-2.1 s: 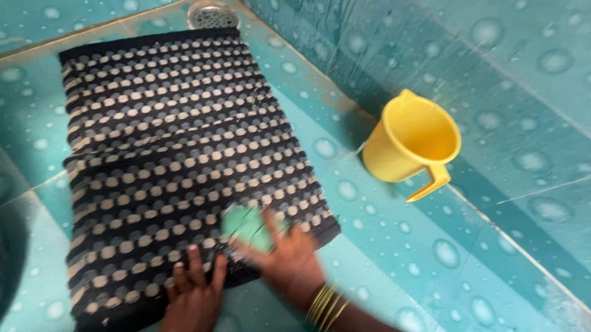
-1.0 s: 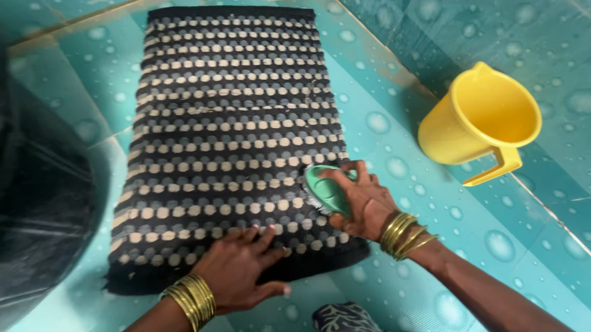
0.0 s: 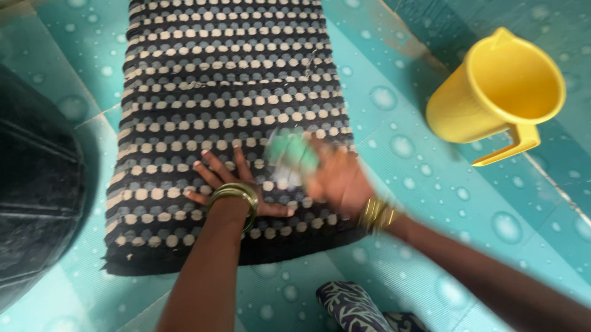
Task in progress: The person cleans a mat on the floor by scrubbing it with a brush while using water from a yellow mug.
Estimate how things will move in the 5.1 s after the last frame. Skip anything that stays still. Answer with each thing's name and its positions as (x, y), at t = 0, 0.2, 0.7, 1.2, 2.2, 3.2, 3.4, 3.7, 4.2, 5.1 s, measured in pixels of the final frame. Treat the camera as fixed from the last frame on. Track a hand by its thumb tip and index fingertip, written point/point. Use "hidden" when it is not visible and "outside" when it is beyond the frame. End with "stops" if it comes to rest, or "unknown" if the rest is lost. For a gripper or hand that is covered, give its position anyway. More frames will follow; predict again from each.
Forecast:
green scrub brush: (294, 155) (315, 94) (312, 95) (314, 95) (312, 93) (289, 129) (290, 153) (306, 87) (313, 157) (315, 158)
right hand: (303, 173)/(288, 144) (311, 122)/(297, 87) (309, 119)/(296, 87) (312, 119)/(299, 86) (310, 117)/(299, 84) (287, 165)/(271, 133) (306, 185)/(269, 156) (305, 116)/(289, 83) (287, 168)/(300, 149) (287, 171)/(290, 129)

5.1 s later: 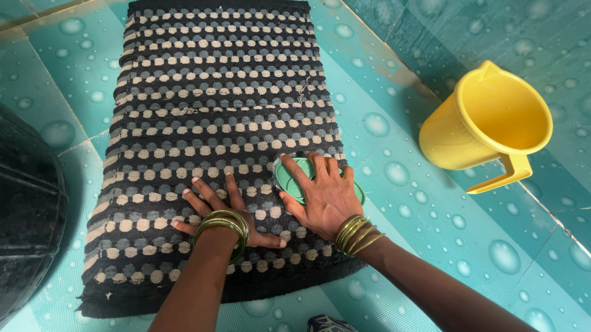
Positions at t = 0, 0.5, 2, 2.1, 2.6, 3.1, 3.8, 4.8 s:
green scrub brush: (311, 183) (309, 194) (310, 116) (304, 128) (302, 122) (213, 232) (243, 172) (309, 115)
left hand: (283, 242)/(226, 175) (282, 244)/(226, 177) (281, 250)/(225, 180) (280, 250)/(226, 179) (271, 243)/(228, 175) (184, 268)/(165, 205) (181, 268)/(147, 210) (188, 265)/(154, 188)
right hand: (284, 195)/(285, 154) (281, 217)/(282, 176) (282, 136)/(288, 103) (274, 148)/(282, 114) (274, 127)/(281, 96) (190, 236)/(202, 191) (215, 188)/(232, 143) (280, 113)/(296, 87)

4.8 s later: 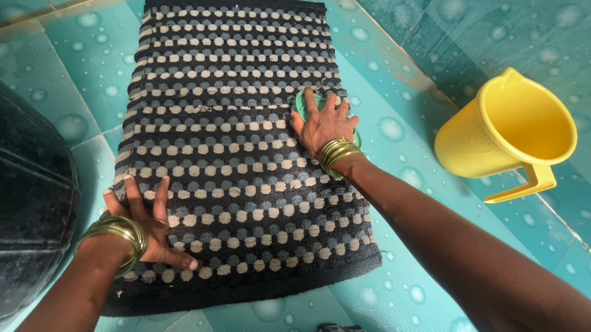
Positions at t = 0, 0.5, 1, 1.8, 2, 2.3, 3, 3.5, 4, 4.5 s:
green scrub brush: (321, 116) (321, 117) (237, 178) (289, 201) (331, 113) (241, 244) (238, 189) (251, 270) (269, 218) (265, 189)
right hand: (292, 114)/(308, 87) (293, 116)/(309, 89) (214, 187)/(217, 151) (260, 225)/(286, 195) (303, 110)/(322, 86) (198, 278)/(203, 222) (211, 231)/(204, 169) (233, 258)/(243, 211) (281, 257)/(255, 213) (232, 219)/(234, 161)

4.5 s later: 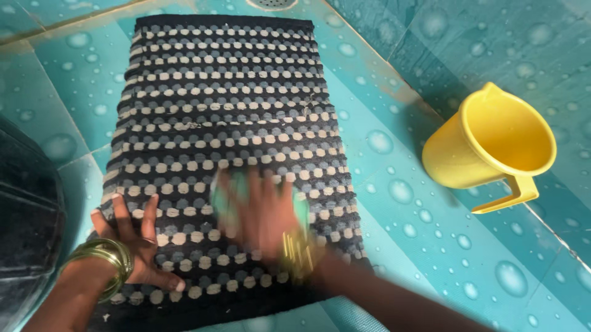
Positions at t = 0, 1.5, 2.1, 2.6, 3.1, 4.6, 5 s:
green scrub brush: (255, 201) (275, 135) (277, 146) (303, 132) stops
left hand: (182, 288)/(149, 202) (204, 201)/(166, 177) (152, 188)/(144, 169) (214, 213)/(176, 171) stops
right hand: (222, 232)/(224, 174) (259, 163)/(268, 114) (285, 187)/(263, 143) (292, 161)/(286, 116) stops

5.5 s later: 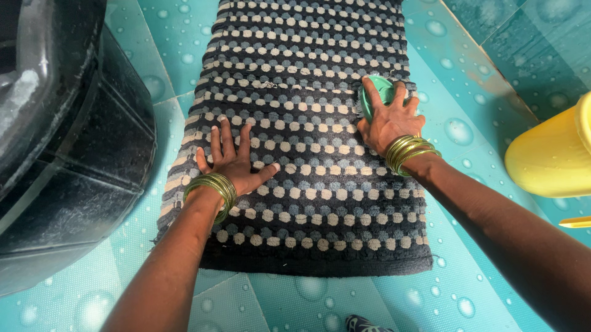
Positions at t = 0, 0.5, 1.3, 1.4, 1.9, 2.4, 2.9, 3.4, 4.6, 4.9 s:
green scrub brush: (380, 99) (378, 98) (369, 101) (368, 101) (409, 84) outside (590, 129) (338, 129) (317, 108) (381, 104)
black dotted woven mat: (301, 109) (301, 109) (301, 109) (301, 109) (306, 109) (336, 120) (353, 126) stops
left hand: (277, 170)/(245, 125) (276, 170)/(244, 124) (335, 234)/(344, 193) (372, 289)/(396, 221) (399, 266)/(392, 248) (511, 252)/(509, 236) (490, 133)/(543, 99) (270, 198)/(242, 132) (261, 201)/(237, 124) (259, 202)/(233, 125)
right hand: (360, 127)/(364, 79) (360, 128)/(363, 79) (358, 130)/(355, 79) (358, 135)/(355, 82) (395, 109)/(416, 61) (554, 128)/(560, 114) (531, 115)/(538, 101) (324, 146)/(318, 126) (308, 138)/(327, 99) (372, 130)/(382, 127)

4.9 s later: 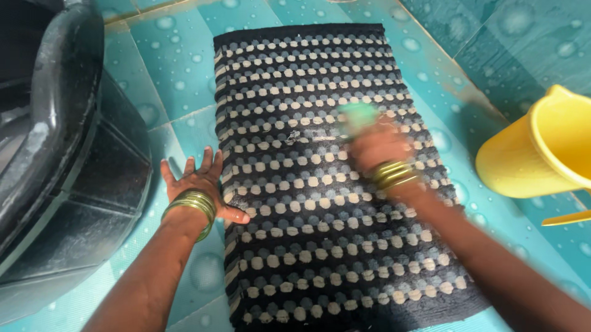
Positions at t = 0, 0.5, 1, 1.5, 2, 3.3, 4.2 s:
green scrub brush: (361, 124) (260, 154) (248, 144) (268, 156) (295, 183) (370, 92) (246, 147)
left hand: (249, 226)/(221, 152) (250, 228)/(214, 150) (249, 227)/(208, 143) (241, 227)/(222, 142) (237, 229)/(224, 144) (243, 230)/(228, 146) (243, 228)/(230, 150)
right hand: (355, 148)/(365, 145) (268, 184)/(246, 149) (263, 175)/(232, 144) (285, 184)/(252, 157) (313, 193)/(318, 169) (359, 109)/(374, 86) (252, 172)/(260, 142)

